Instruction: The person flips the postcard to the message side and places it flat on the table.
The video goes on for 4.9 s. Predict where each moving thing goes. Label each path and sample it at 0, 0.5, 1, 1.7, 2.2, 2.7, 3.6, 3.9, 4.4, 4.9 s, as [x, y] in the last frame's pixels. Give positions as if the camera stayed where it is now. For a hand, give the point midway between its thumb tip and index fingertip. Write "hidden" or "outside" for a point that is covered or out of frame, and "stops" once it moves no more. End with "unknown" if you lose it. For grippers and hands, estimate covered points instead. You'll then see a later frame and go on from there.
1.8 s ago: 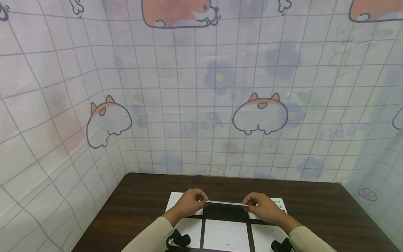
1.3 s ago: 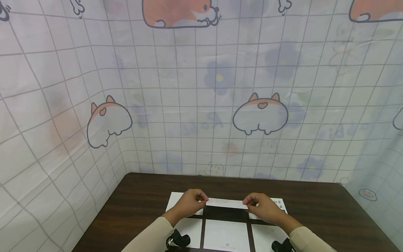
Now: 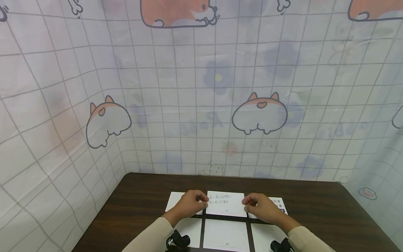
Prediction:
left hand: [207, 200] [208, 200] [207, 201] [207, 202] [207, 203] [208, 203] [219, 202] [224, 203] [230, 204] [237, 205]
right hand: [241, 203] [241, 203] [240, 204] [240, 205] [240, 206] [240, 206] [248, 204] [250, 205] [255, 205] [259, 205]

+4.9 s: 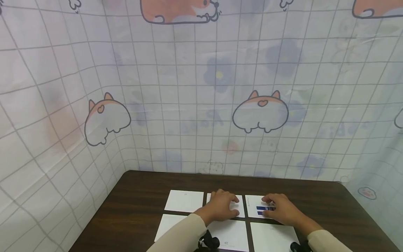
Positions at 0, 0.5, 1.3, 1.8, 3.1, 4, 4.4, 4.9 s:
left hand: [237, 204] [239, 204] [243, 204] [246, 203] [247, 202] [247, 200] stops
right hand: [259, 204] [264, 204] [267, 204] [271, 203] [276, 204] [278, 202] stops

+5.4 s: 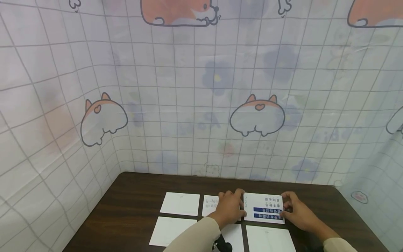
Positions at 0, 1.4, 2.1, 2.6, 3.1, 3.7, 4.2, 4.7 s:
left hand: [243, 199] [243, 203] [244, 204] [244, 204] [243, 205] [245, 206] [246, 208] [245, 211]
right hand: [278, 202] [280, 206] [280, 206] [280, 206] [282, 209] [281, 208] [280, 208] [277, 210]

